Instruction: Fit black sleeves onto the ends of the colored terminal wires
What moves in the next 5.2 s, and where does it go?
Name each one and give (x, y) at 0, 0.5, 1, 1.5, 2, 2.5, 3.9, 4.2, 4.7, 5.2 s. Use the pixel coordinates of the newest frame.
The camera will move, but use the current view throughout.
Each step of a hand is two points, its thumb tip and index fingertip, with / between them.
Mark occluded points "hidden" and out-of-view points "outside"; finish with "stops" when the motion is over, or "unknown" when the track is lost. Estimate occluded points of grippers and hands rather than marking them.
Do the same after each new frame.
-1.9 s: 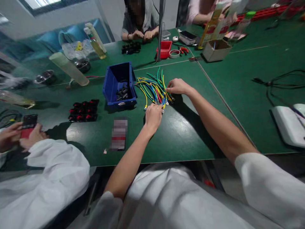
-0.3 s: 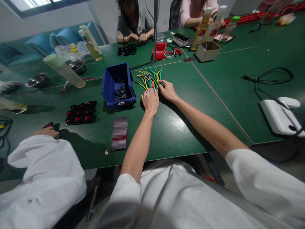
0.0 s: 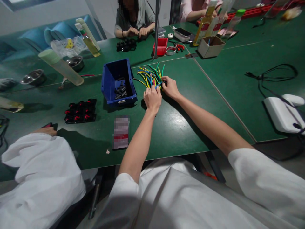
blue terminal wire: hidden hidden hidden (159, 87) (166, 92) (169, 94) (188, 72) (183, 73) (180, 72) (177, 77)
left hand: (158, 87)/(157, 88) (159, 89)/(161, 93) (160, 90)/(163, 94) (162, 88)/(162, 98) (172, 97)/(169, 93) (174, 100)/(172, 90) (174, 90)/(169, 97) (127, 67)/(126, 67) unknown
right hand: (164, 84)/(159, 79) (165, 85)/(160, 80) (165, 84)/(160, 80) (165, 85)/(160, 81) (164, 84)/(159, 82) (168, 76)/(165, 82) (172, 85)/(175, 86) (170, 88)/(173, 87) (168, 89)/(171, 88) (169, 88)/(170, 88)

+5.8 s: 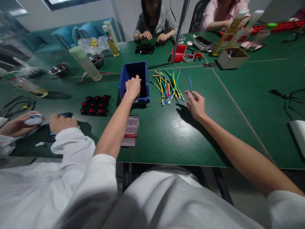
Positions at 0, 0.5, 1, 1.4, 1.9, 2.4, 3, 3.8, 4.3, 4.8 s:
blue terminal wire: (190, 81) (191, 81) (193, 81) (206, 78) (213, 79) (212, 83) (215, 83) (215, 81) (212, 81) (212, 81)
black sleeve: hidden hidden hidden (154, 93) (172, 110) (171, 110) (172, 111) stops
left hand: (141, 81)/(138, 79) (138, 86)/(138, 75) unknown
right hand: (188, 93)/(185, 94) (193, 92)/(187, 94) (195, 93)/(188, 96) (196, 94)/(189, 95) (192, 94)/(192, 92) (185, 101)/(191, 94) (186, 100)/(192, 94) (187, 101)/(194, 99) (187, 101)/(194, 101) (189, 100)/(192, 102)

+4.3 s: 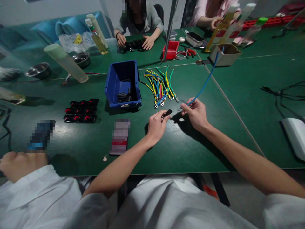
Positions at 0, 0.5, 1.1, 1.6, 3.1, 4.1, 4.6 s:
blue terminal wire: (206, 83) (206, 83) (206, 85) (207, 84) (208, 85) (203, 88) (202, 91)
black sleeve: (166, 114) (167, 115) (167, 114) (167, 114) (169, 114) (173, 113) (172, 112)
right hand: (180, 104)/(188, 104) (183, 104)/(186, 105) (182, 106)/(187, 104) (181, 107)/(186, 104) (180, 108)/(185, 106) (179, 110)/(183, 109) (181, 107)/(183, 108)

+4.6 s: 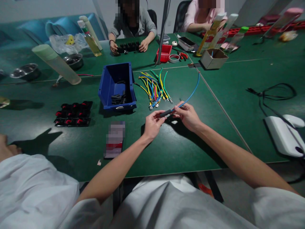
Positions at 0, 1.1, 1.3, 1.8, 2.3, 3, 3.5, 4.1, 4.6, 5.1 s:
blue terminal wire: (193, 93) (192, 94) (192, 95) (189, 96) (190, 95) (189, 96) (189, 95) (189, 95) (186, 97) (180, 96)
right hand: (174, 108)/(177, 109) (172, 110)/(175, 111) (172, 111)/(174, 111) (173, 111)/(172, 111) (173, 109)/(176, 110) (172, 110)/(174, 111) (172, 111)/(174, 111) (171, 111)/(173, 111) (169, 110)/(170, 108) (165, 112)/(169, 100)

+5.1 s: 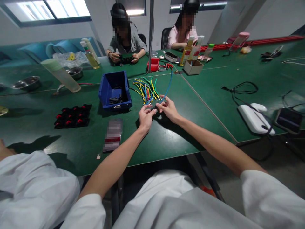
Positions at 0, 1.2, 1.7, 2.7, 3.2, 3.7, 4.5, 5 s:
blue terminal wire: (167, 91) (157, 95) (158, 95) (168, 89) (175, 87) (180, 85) (182, 83) (182, 86)
black sleeve: (154, 108) (158, 112) (159, 112) (170, 106) (175, 102) (179, 99) (185, 94) (185, 95)
left hand: (157, 109)/(152, 106) (160, 110)/(159, 112) (159, 110)/(159, 111) (161, 115)/(164, 115) (161, 115)/(164, 115) stops
right hand: (156, 104)/(159, 97) (156, 108)/(153, 101) (158, 108)/(155, 101) (169, 101)/(167, 95) (175, 99)/(173, 93) (178, 96)/(179, 89) (184, 94)/(185, 87) (185, 94)/(184, 90)

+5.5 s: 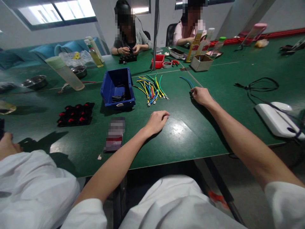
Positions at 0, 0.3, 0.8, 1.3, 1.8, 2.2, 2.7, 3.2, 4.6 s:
blue terminal wire: (190, 83) (189, 83) (186, 84) (186, 82) stops
right hand: (194, 93)/(190, 91) (194, 93)/(191, 91) (193, 90)/(190, 90) (193, 89)/(192, 87) (194, 88)/(193, 87) (192, 87)/(192, 84) (181, 91)/(178, 87) (170, 92)/(166, 90) (163, 90)/(161, 88)

